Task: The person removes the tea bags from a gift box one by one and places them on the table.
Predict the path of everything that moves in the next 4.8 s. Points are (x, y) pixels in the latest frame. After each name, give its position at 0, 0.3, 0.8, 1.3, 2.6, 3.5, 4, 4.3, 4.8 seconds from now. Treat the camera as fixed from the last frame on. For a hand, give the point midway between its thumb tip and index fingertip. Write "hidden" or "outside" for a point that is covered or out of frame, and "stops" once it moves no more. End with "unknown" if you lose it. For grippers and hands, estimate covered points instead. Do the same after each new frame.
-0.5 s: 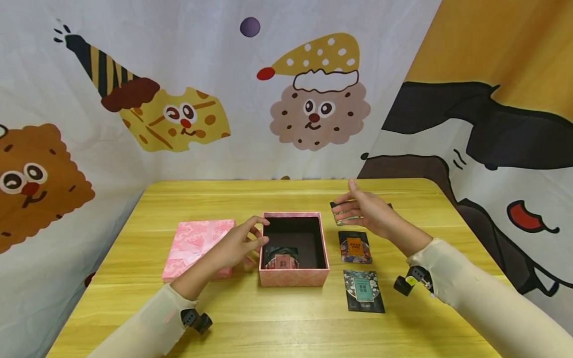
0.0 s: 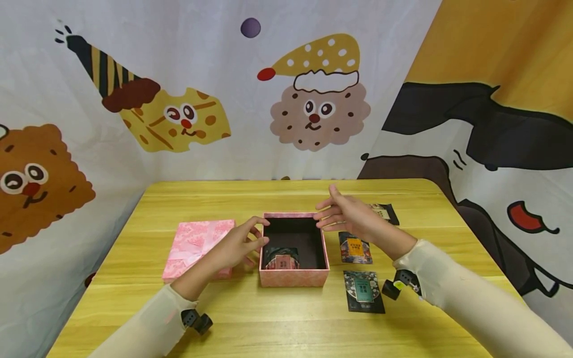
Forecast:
right hand: (324, 197) (310, 203) (290, 213) (274, 225) (273, 237) (275, 249) (278, 242) (281, 243) (274, 248)

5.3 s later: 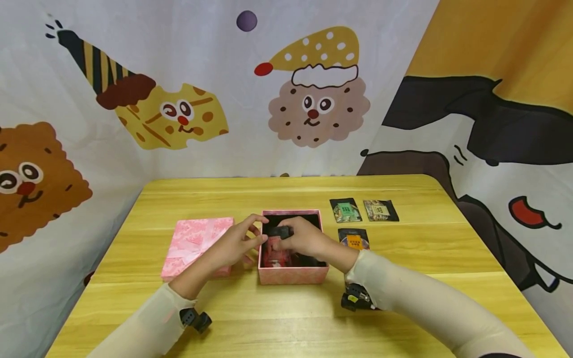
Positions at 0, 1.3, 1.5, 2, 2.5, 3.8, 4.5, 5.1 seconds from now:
pink and black tea bag: (280, 246) (309, 230) (317, 227) (340, 224) (358, 222) (389, 236) (392, 245) (392, 245)
right hand: (274, 240) (314, 218) (322, 216) (344, 211) (363, 209) (395, 220) (399, 230) (402, 231)

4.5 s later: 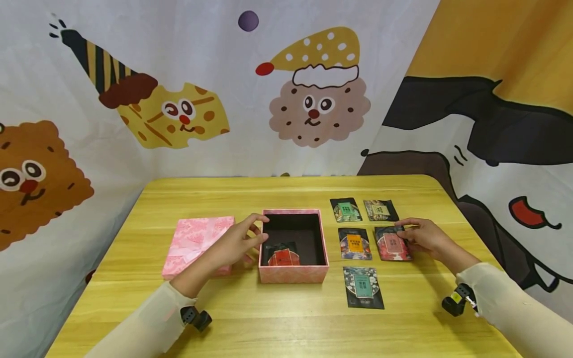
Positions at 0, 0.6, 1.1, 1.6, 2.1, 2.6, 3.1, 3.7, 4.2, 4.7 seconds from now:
right hand: (399, 230) (403, 231) (404, 230) (400, 225) (386, 220) (367, 218) (349, 217) (327, 220) (310, 223) (295, 224)

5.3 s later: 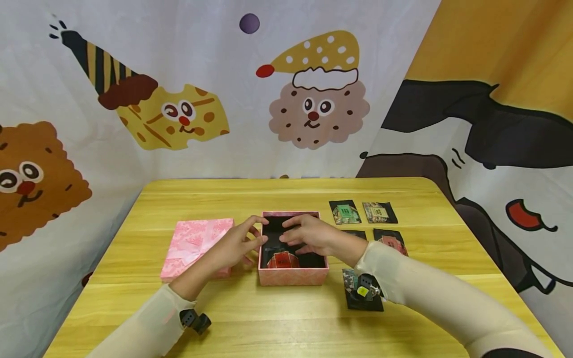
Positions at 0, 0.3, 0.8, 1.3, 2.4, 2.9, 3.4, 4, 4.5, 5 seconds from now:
red and black tea bag: (282, 258) (282, 258) (282, 258) (274, 255) (275, 255) (278, 252) (280, 249) (285, 240) (300, 230) (319, 227)
right hand: (282, 233) (277, 237) (275, 243) (277, 256) (276, 255) (276, 248) (276, 244) (284, 229) (301, 218) (321, 215)

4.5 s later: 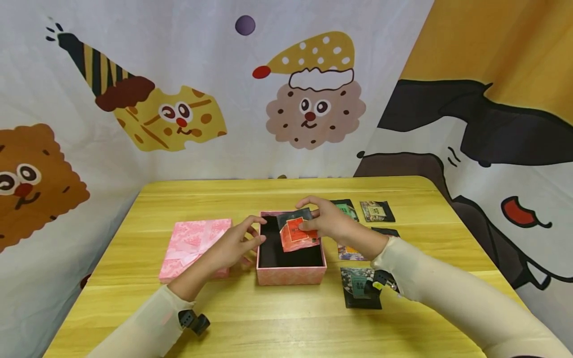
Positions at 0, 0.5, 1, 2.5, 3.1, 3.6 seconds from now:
red and black tea bag: (298, 230) (316, 226) (339, 228) (389, 263) (397, 283) (400, 286)
right hand: (298, 218) (318, 214) (342, 214) (390, 251) (399, 270) (402, 271)

